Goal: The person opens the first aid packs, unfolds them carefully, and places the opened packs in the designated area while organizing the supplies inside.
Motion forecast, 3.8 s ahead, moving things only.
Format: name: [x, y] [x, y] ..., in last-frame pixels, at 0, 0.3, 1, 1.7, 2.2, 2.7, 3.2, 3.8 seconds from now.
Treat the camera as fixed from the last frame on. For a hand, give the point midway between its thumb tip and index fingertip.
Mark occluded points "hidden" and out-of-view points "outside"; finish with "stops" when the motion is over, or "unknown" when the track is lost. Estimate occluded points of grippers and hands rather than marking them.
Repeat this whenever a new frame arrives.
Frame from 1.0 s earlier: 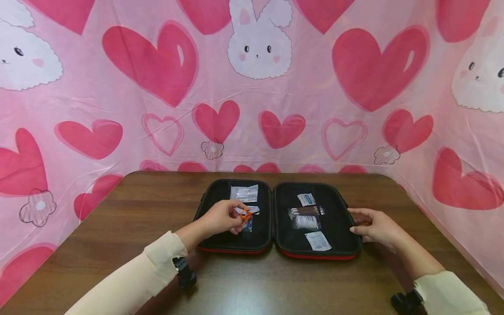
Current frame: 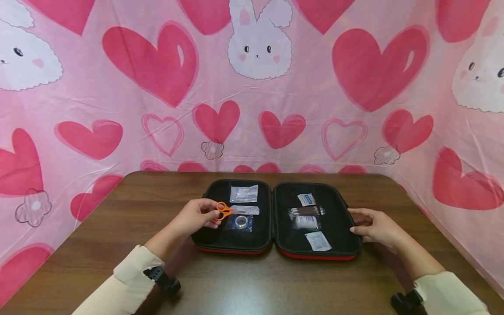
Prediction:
orange-handled scissors: [229, 211] [221, 211] [201, 222] [202, 226] [211, 228] [223, 231] [238, 236] [240, 237]
left hand: [220, 214] [211, 215] [192, 219] [193, 222] [202, 223] [215, 231] [224, 235] [223, 230]

